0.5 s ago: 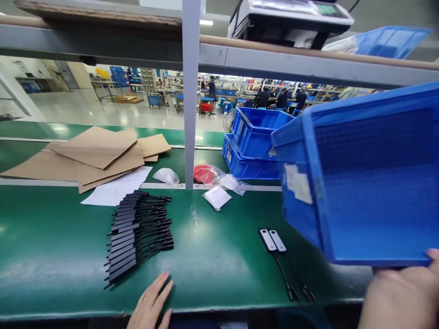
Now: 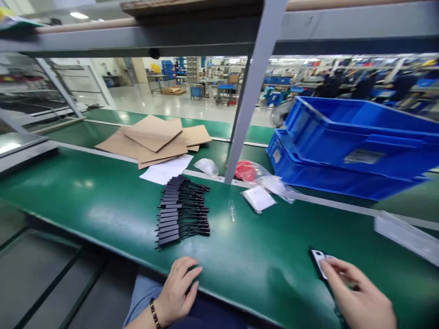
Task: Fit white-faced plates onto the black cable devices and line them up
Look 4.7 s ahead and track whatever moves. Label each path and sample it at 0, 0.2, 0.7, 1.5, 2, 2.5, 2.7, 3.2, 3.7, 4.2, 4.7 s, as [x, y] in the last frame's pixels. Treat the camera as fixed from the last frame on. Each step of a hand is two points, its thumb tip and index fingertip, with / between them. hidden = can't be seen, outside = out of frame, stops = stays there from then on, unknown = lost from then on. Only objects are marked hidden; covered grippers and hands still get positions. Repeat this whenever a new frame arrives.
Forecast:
black cable device with white face: [169, 240] [169, 240] [167, 242] [204, 224] [220, 229] stops
left hand: [190, 280]/[199, 269] [166, 263]/[170, 260] [172, 264]/[177, 256] [194, 234]/[201, 228] [216, 226]/[220, 226] [212, 221]/[226, 227] [214, 222]/[224, 227] stops
right hand: [299, 261]/[304, 259] [237, 250]/[236, 250] [188, 231]/[186, 233] [215, 241]/[220, 244] [223, 252]/[228, 256] [230, 229]/[232, 235] [227, 225]/[230, 232] stops

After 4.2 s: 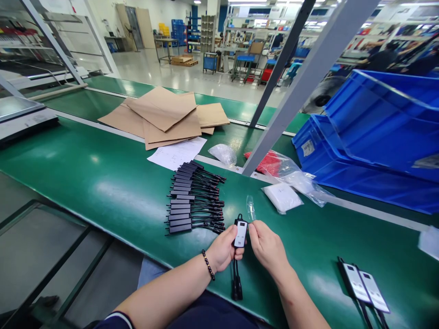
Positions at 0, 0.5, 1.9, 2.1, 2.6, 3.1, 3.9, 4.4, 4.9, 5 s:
black cable device with white face: [355, 282] [355, 282] [355, 282] [355, 282] [355, 282] [375, 290] hidden hidden hidden hidden
black cable device with white face: [372, 290] [372, 290] [372, 290] [372, 290] [372, 290] [389, 295] outside stops
black cable device with white face: [241, 234] [240, 234] [251, 231] [252, 232] [329, 274] [357, 282] hidden hidden hidden hidden
black cable device with white face: hidden hidden [180, 230] [180, 230] [180, 230] [180, 230] [180, 230] [180, 229] [189, 239] [193, 237]
left hand: [236, 225]/[243, 233] [236, 225]/[243, 232] [252, 248]/[254, 238] [252, 261]/[259, 238] [261, 288]/[271, 264] [263, 288]/[270, 266] [265, 290]/[269, 273] [214, 281]/[218, 274] [184, 240]/[200, 233] [185, 239]/[204, 233]
right hand: [250, 226]/[253, 235] [248, 226]/[253, 236] [277, 233]/[280, 245] [254, 255]/[254, 262] [328, 300]/[334, 315] [350, 280]/[401, 292] [366, 264]/[385, 255] [205, 229]/[203, 229] [208, 270]/[207, 263] [213, 265]/[215, 256]

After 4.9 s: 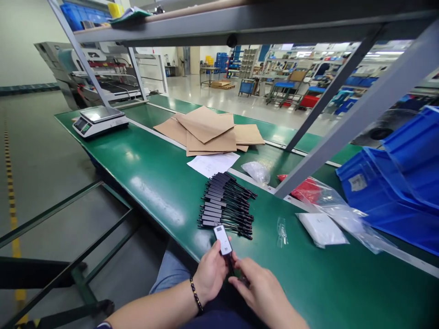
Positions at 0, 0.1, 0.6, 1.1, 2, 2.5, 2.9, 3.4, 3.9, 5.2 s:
black cable device with white face: [223, 240] [228, 239] [245, 257] [246, 256] [243, 250] [241, 241] [272, 269] outside outside outside
black cable device with white face: hidden hidden [212, 226] [212, 226] [212, 226] [212, 226] [212, 226] [212, 226] [212, 226] [248, 244]
clear protective film: hidden hidden hidden hidden [263, 272] [284, 239] hidden hidden hidden hidden
left hand: [218, 240]/[232, 239] [221, 239]/[237, 240] [234, 252]/[249, 261] [238, 254]/[247, 264] [235, 246]/[249, 256] [235, 243]/[251, 244] [269, 277]/[292, 281] [264, 285]/[281, 292] [263, 286]/[277, 297] [246, 259]/[249, 254]
right hand: [237, 276]/[237, 269] [245, 271]/[247, 263] [258, 248]/[261, 258] [259, 247]/[261, 258] [270, 249]/[276, 264] [283, 246]/[288, 250] [282, 302]/[283, 311] outside [330, 291]/[327, 290] [252, 275]/[253, 281]

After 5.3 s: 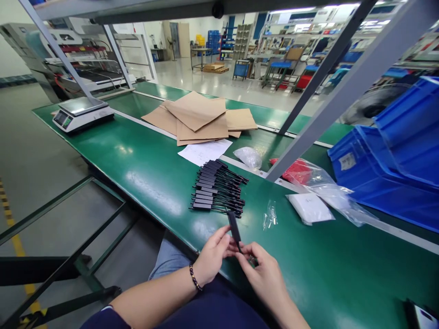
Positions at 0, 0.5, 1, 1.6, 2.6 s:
black cable device with white face: [234, 227] [241, 235] [243, 238] [249, 238] [255, 236]
left hand: [230, 235]/[237, 232] [230, 233]/[245, 243] [235, 239]/[241, 249] [234, 235]/[246, 239] [258, 255]/[270, 244]
right hand: [238, 255]/[242, 260] [257, 234]/[259, 242] [256, 231]/[260, 242] [262, 238]/[271, 254] [264, 263]/[266, 271]

